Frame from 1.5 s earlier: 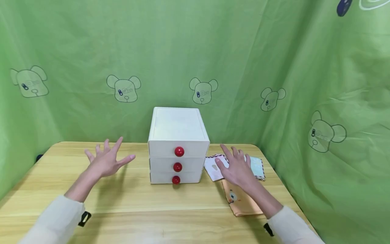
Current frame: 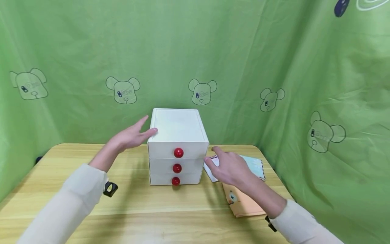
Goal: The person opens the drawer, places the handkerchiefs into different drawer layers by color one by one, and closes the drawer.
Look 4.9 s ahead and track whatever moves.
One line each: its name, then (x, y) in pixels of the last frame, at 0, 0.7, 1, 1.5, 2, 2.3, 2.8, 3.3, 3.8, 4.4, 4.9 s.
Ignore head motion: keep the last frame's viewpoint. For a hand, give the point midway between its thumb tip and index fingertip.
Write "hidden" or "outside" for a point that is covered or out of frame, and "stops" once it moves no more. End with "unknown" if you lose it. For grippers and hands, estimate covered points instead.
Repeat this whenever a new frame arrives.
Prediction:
right hand: (219, 152) (213, 156) (213, 159) (205, 159) (194, 159) (190, 160) (186, 160) (186, 152) stops

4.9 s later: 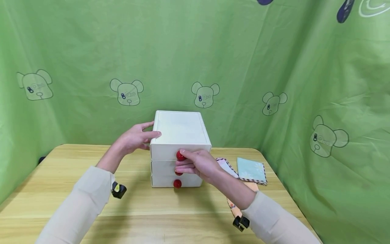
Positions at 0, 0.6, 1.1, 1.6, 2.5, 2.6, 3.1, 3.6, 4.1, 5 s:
white top drawer with red knob: (180, 152) (180, 154) (181, 157) (181, 162) (182, 172) (182, 173) (182, 176) stops
right hand: (188, 153) (188, 156) (188, 162) (188, 169) (189, 187) (189, 190) (190, 196) (190, 200) (193, 205) (216, 165)

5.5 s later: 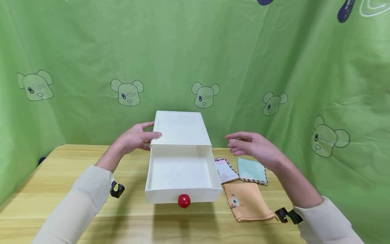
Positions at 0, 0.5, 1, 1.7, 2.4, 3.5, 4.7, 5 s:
orange bear handkerchief: (248, 201) (248, 201) (248, 201) (248, 201) (248, 201) (247, 199) (244, 192) (242, 188)
right hand: (238, 139) (252, 152) (261, 168) (261, 183) (261, 187) (262, 185) (259, 175) (259, 172)

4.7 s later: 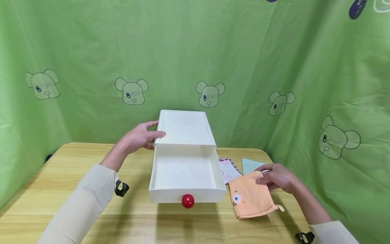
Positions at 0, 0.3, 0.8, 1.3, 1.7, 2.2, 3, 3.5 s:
orange bear handkerchief: (252, 196) (251, 193) (251, 186) (250, 171) (248, 158) (243, 144) (231, 132) (216, 143)
right hand: (264, 176) (264, 173) (264, 166) (264, 152) (264, 139) (261, 126) (250, 114) (234, 123)

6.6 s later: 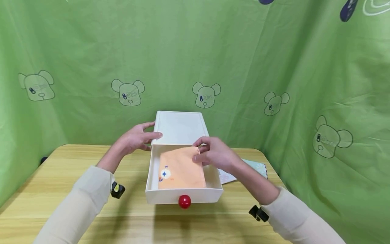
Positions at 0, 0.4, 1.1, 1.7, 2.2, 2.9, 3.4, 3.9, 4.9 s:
right hand: (202, 154) (202, 156) (205, 155) (207, 152) (207, 149) (203, 148) (196, 182) (198, 206) (193, 198)

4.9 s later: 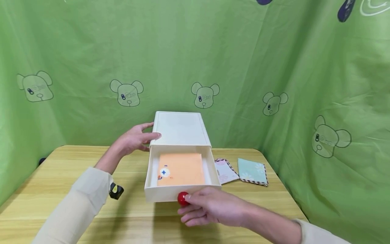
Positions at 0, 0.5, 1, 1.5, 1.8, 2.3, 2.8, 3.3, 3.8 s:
white top drawer with red knob: (183, 188) (182, 175) (181, 162) (181, 155) stops
right hand: (192, 199) (190, 187) (190, 172) (190, 162) (189, 158) (190, 157) (189, 157) (194, 168) (192, 173)

